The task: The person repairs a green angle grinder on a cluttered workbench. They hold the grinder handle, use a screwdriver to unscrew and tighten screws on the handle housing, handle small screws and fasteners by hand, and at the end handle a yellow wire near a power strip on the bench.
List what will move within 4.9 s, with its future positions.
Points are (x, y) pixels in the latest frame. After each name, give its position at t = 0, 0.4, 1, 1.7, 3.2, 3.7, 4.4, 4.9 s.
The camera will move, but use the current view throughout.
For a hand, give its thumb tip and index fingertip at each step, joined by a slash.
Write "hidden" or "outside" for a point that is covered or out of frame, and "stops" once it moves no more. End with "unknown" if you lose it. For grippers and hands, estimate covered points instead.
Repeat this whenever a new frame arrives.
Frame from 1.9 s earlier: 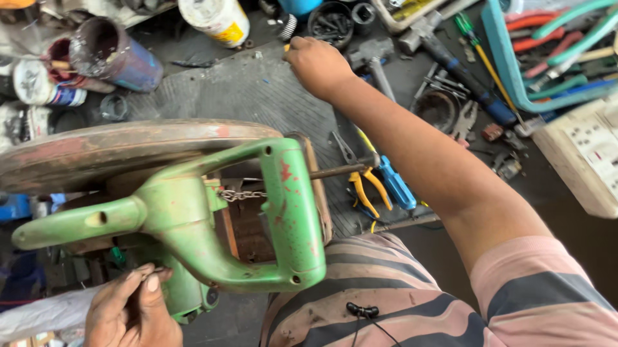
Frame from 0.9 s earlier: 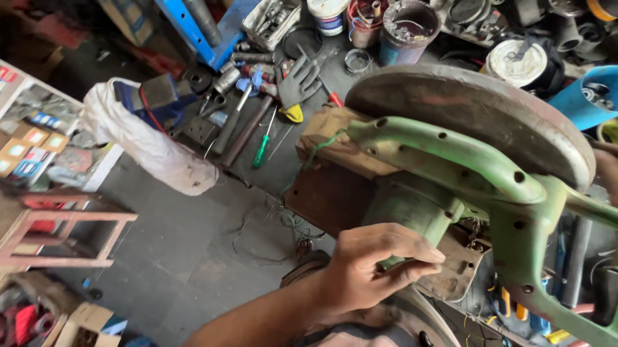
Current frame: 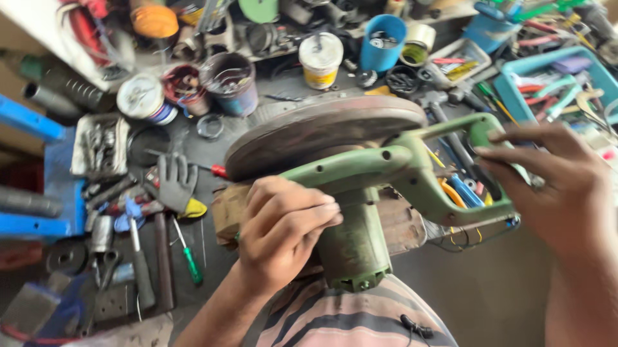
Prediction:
green chop saw (grinder): (372, 173) (373, 177) (374, 169) (372, 170) (372, 174) (369, 174) (364, 174) (348, 176)
green-handled screwdriver: (187, 253) (187, 253) (187, 253) (187, 253) (187, 253) (182, 251) (126, 237) (537, 43)
left hand: (341, 211)/(329, 206) (418, 182)/(418, 173) (406, 188)/(411, 182) (412, 188)/(414, 181) (297, 248)/(301, 241) (202, 262)/(180, 260) (108, 194)/(132, 173) (568, 46)/outside
right hand: (492, 166)/(494, 152) (498, 144)/(500, 129) (519, 124)/(526, 114) (491, 126)/(487, 112) (463, 124)/(465, 112) unknown

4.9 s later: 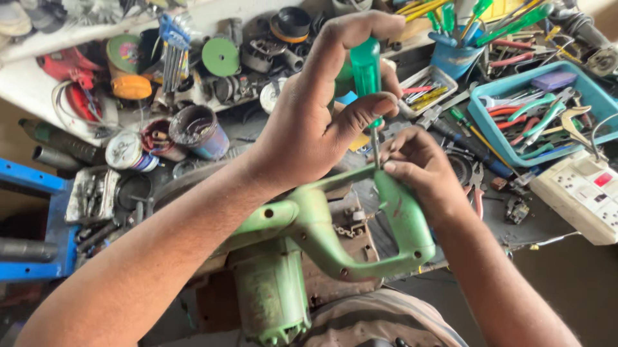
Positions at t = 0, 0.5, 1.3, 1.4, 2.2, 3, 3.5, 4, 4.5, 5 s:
green chop saw (grinder): (285, 222) (291, 230) (294, 238) (296, 240) (282, 222) (284, 222) (284, 222) (281, 234) (280, 228) (279, 227)
green-handled screwdriver: (371, 106) (370, 100) (375, 112) (373, 119) (385, 105) (387, 113) (391, 103) (377, 109) (376, 117) (380, 135)
left hand: (387, 111)/(378, 46) (386, 119)/(374, 59) (394, 136)/(387, 73) (397, 144)/(389, 76) (402, 86)/(423, 57) (405, 92)/(420, 79) (397, 76)/(405, 73) (399, 51)/(403, 63) (361, 92)/(377, 107) (360, 85)/(364, 117)
right hand: (390, 169)/(397, 150) (390, 177)/(397, 163) (391, 181)/(398, 167) (393, 181)/(397, 166) (384, 165)/(386, 149) (385, 164)/(381, 145) (391, 159)/(390, 140) (400, 198)/(380, 201) (392, 200)/(374, 179) (391, 196)/(371, 174)

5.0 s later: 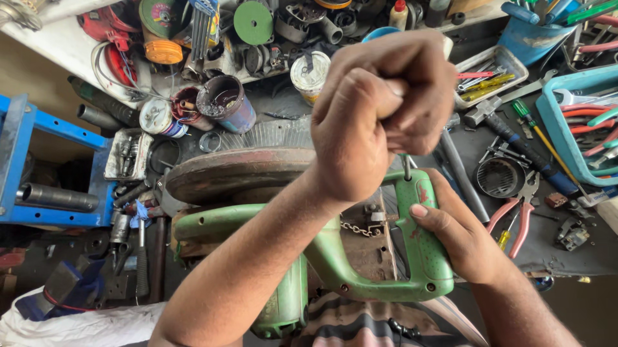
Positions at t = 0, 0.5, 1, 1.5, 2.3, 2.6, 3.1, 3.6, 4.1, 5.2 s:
green chop saw (grinder): (290, 222) (291, 218) (302, 235) (313, 238) (291, 205) (287, 224) (289, 224) (302, 211) (293, 218) (294, 222)
green-handled screwdriver: (406, 159) (429, 144) (419, 163) (489, 166) (375, 254) (380, 297) (439, 301) (485, 315) (452, 321) (430, 298)
left hand: (388, 94)/(390, 131) (441, 38)/(462, 96) (374, 108)/(372, 143) (472, 5)/(453, 91) (315, 292)/(384, 252) (339, 268)/(405, 285) outside outside/(511, 317) outside (383, 317)/(410, 310)
right hand: (417, 209)/(399, 177) (413, 218)/(400, 184) (408, 255)/(402, 239) (408, 307)/(401, 226) (414, 308)/(424, 256) (411, 308)/(424, 254) (405, 303)/(417, 246) (441, 303)/(433, 256) (424, 304)/(427, 259) (391, 310)/(421, 248)

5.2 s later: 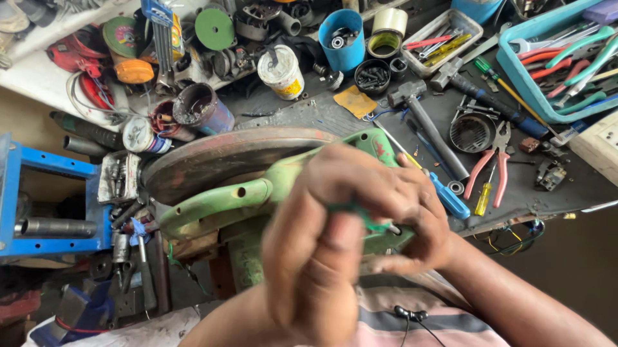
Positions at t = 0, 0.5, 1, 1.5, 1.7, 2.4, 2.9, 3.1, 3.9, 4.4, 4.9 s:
green chop saw (grinder): (266, 198) (223, 204) (400, 233) (275, 189) (290, 182) (274, 188) (267, 192) (264, 195) (266, 203) (241, 211) (222, 215)
green-handled screwdriver: (367, 220) hidden hidden hidden (423, 236) (407, 234) (274, 269) (274, 258) (249, 265) (271, 253) (274, 246)
left hand: (322, 239)/(357, 238) (379, 233)/(377, 249) (357, 230)/(362, 248) (409, 254)/(387, 258) (356, 246)/(352, 254) (290, 239)/(302, 252) (115, 285)/(186, 283) (172, 272)/(212, 271) (284, 272)/(251, 222) (284, 254)/(277, 225) (280, 245)/(284, 218)
right hand: (370, 265)/(387, 200) (365, 240)/(380, 211) (371, 220)/(390, 212) (356, 206)/(387, 198) (369, 232)/(413, 204) (370, 226)/(412, 209) (336, 262)/(361, 222) (333, 252)/(360, 207) (337, 269)/(344, 219) (327, 242)/(313, 216) (310, 252)/(316, 199)

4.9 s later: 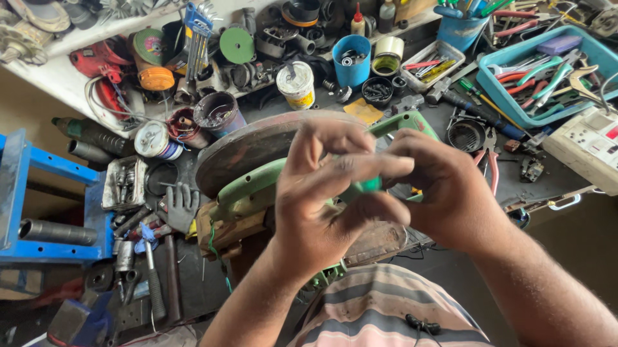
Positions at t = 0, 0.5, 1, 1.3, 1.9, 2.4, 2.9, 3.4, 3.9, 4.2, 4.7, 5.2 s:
green chop saw (grinder): (295, 178) (304, 176) (308, 180) (305, 184) (314, 171) (309, 175) (312, 173) (315, 169) (315, 171) (313, 171) (310, 171) (318, 165)
green-handled screwdriver: (367, 185) (378, 186) (380, 185) (386, 200) hidden hidden hidden (323, 169) (314, 177) (314, 177) (334, 235) (292, 150)
left hand: (369, 187)/(383, 156) (428, 180)/(454, 139) (356, 205)/(377, 188) (375, 145)/(377, 176) (373, 162)/(390, 179) (366, 144)/(373, 194) (350, 230)/(341, 242) (232, 164)/(251, 190) (240, 173)/(259, 195) (240, 171)/(261, 192) (341, 251)/(348, 248) (249, 91)/(291, 131)
right hand: (378, 206)/(381, 161) (377, 210)/(369, 180) (393, 226)/(406, 177) (397, 210)/(408, 189) (380, 212)/(407, 202) (379, 218)/(398, 201) (392, 214)/(399, 204) (370, 219)/(400, 204) stops

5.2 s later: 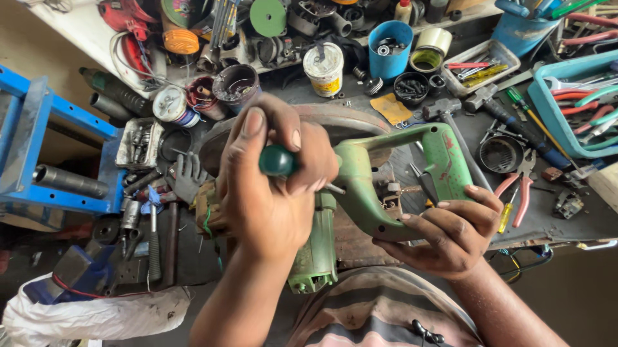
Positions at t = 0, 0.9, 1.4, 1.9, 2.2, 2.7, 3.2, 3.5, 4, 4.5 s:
green chop saw (grinder): (328, 164) (310, 175) (303, 184) (318, 180) (325, 173) (288, 189) (302, 191) (305, 192) (310, 202) (307, 203)
green-handled screwdriver: (285, 164) (277, 168) (284, 162) (293, 153) (313, 157) (333, 148) (332, 142) (285, 172) (310, 170) (318, 183)
left hand: (241, 89)/(289, 140) (264, 163)/(273, 149) (295, 131)/(352, 146) (269, 127)/(321, 121) (314, 159)/(328, 141) (358, 189)/(353, 136) (360, 183)/(373, 174) (359, 185)/(374, 181) (357, 184)/(374, 184) (344, 195)/(366, 199)
right hand: (377, 231)/(406, 224) (362, 232)/(378, 213) (367, 217)/(385, 217) (365, 223)/(376, 220) (385, 245)/(407, 236) (305, 180)/(290, 68) (343, 164)/(346, 185) (298, 62)/(296, 79) (342, 101)/(339, 134) (348, 119)/(343, 148)

